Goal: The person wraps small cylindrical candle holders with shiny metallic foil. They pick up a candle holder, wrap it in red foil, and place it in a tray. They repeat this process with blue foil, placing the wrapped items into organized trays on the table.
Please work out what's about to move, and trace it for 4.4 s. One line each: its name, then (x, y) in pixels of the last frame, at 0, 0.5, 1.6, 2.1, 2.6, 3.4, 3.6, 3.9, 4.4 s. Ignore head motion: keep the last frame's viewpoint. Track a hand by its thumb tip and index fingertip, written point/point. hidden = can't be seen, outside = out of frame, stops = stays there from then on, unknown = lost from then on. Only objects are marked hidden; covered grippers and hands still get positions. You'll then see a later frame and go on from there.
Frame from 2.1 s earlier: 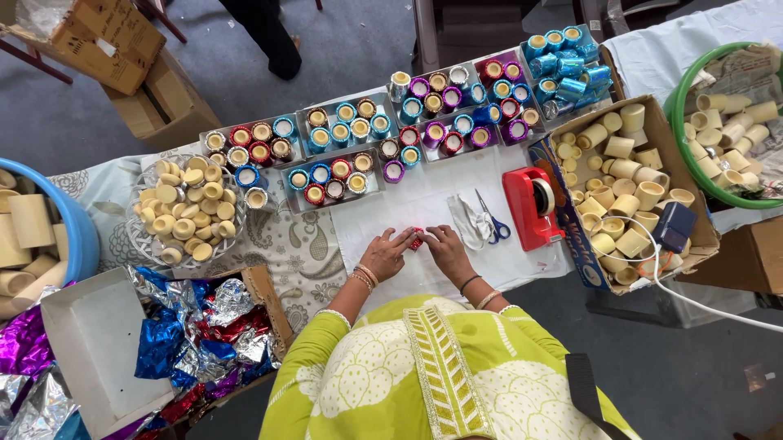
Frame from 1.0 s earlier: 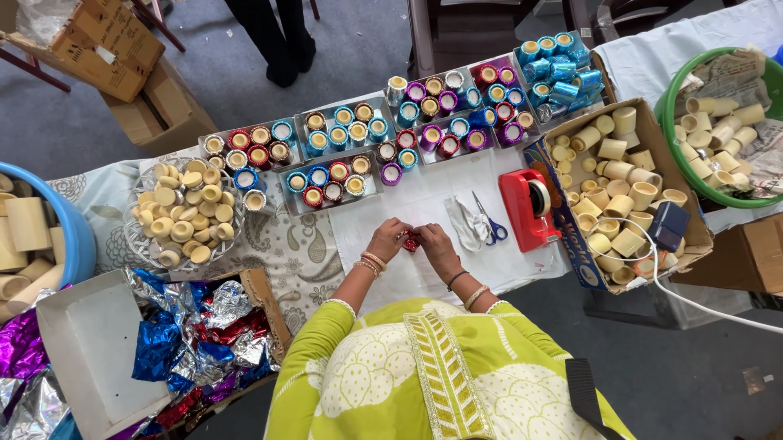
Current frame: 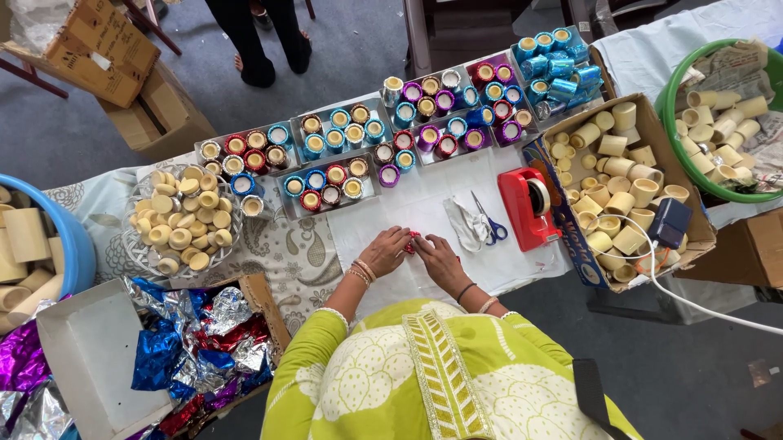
red foil-wrapped candle holder: (411, 242) (415, 241) (409, 226) stops
left hand: (404, 255)/(411, 238) (405, 251)/(412, 238) (406, 238)/(408, 225) stops
right hand: (427, 255)/(414, 238) (435, 249)/(426, 229) (553, 232)/(562, 229) (555, 234)/(556, 234) (547, 249)/(551, 248) (422, 229)/(424, 229) (406, 223)/(408, 223) stops

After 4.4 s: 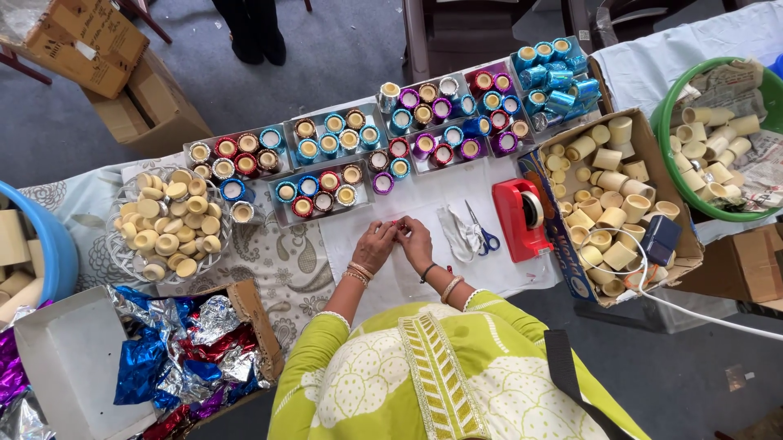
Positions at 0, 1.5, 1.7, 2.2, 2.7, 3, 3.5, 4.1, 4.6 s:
left hand: (393, 240)/(396, 227) (381, 228)/(382, 216) (390, 238)/(391, 223) (393, 243)/(393, 221) (394, 244)/(398, 222) (394, 242)/(399, 229) (390, 232)/(393, 229) (397, 243)/(401, 233) (392, 236)/(395, 232)
right hand: (395, 231)/(399, 225) (409, 245)/(416, 212) (404, 244)/(411, 209) (407, 246)/(406, 226) (402, 240)/(397, 233) (402, 236)/(400, 230) (401, 243)/(402, 232) (400, 238)/(399, 228) (400, 237)/(403, 231)

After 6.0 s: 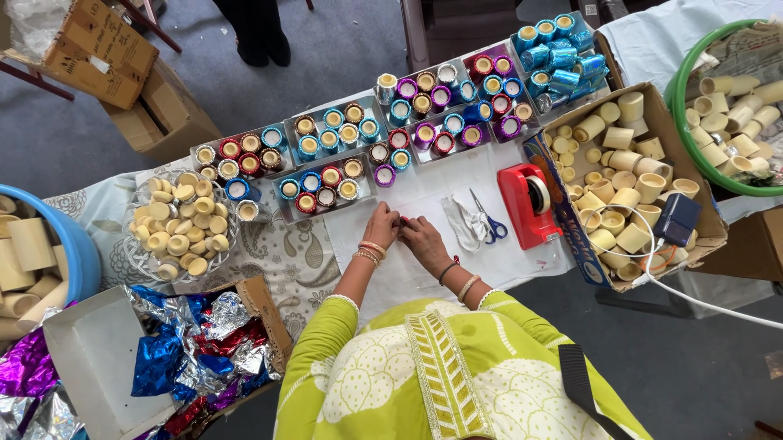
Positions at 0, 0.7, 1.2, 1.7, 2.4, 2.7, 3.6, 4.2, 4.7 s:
piece of clear tape: hidden hidden hidden hidden (562, 235) (560, 233) (557, 242) (475, 232) (411, 225)
left hand: (396, 225)/(396, 223) (390, 241)/(401, 229) (395, 237)/(405, 233) (395, 226)/(396, 219) (404, 233)/(406, 228) (404, 234)/(406, 229) (406, 234)/(407, 229) (402, 229)/(403, 224) (399, 228)/(398, 223)
right hand: (400, 238)/(402, 233) (402, 239)/(404, 232) (456, 237)/(461, 223) (571, 238)/(577, 231) (559, 235)/(565, 232) (556, 234)/(562, 231) (558, 241)/(564, 240) (529, 259)/(530, 259) (413, 226)/(412, 225)

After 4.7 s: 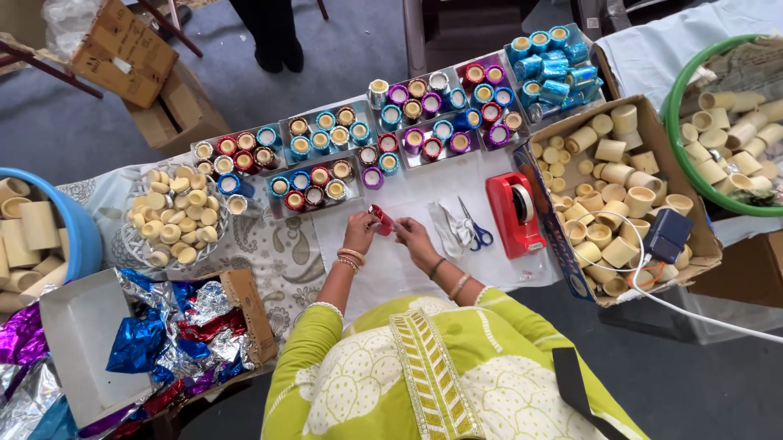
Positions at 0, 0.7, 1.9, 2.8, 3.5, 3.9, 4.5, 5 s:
left hand: (379, 226)/(378, 221) (379, 226)/(379, 221) (385, 238)/(388, 235) (384, 232)/(383, 225) (379, 229)/(382, 224) stops

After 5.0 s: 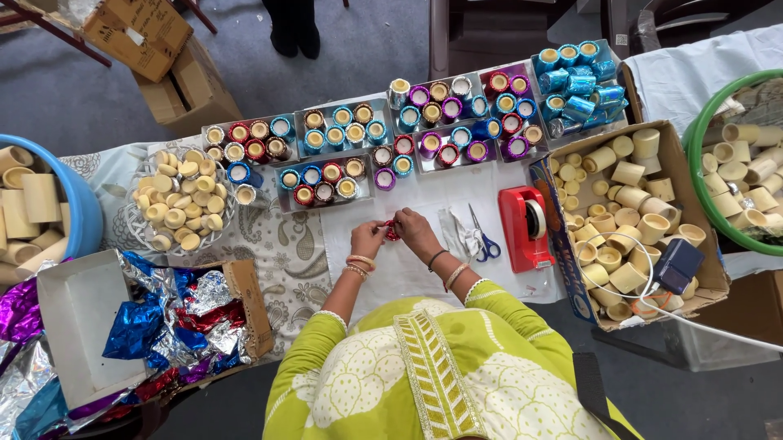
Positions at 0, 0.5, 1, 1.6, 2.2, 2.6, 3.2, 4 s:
left hand: (385, 227)/(385, 222) (389, 231)/(386, 228) (380, 226)/(379, 223) (381, 241)/(392, 235) (380, 240)/(399, 234) (380, 239)/(393, 233) (385, 226)/(383, 217) (386, 223)/(383, 218)
right hand: (396, 223)/(398, 220) (394, 225)/(391, 218) (393, 228)/(393, 224) (392, 226)/(393, 223) (401, 247)/(396, 235) (399, 241)/(399, 236) (401, 221)/(398, 212) (388, 224)/(393, 221)

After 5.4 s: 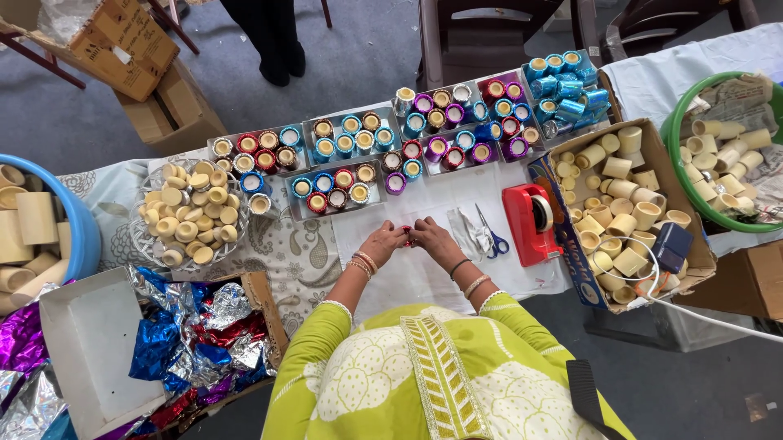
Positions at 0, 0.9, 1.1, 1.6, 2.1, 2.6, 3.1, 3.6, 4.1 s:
piece of clear tape: hidden hidden hidden hidden hidden (560, 242) (555, 256) (554, 260) (438, 244)
right hand: (412, 244)/(411, 238) (411, 245)/(410, 238) (411, 245)/(411, 238) (415, 247)/(408, 235) (560, 236)/(562, 235) (558, 244)/(563, 243) (558, 257)/(563, 258) (550, 259)/(547, 260) (432, 246)/(433, 244)

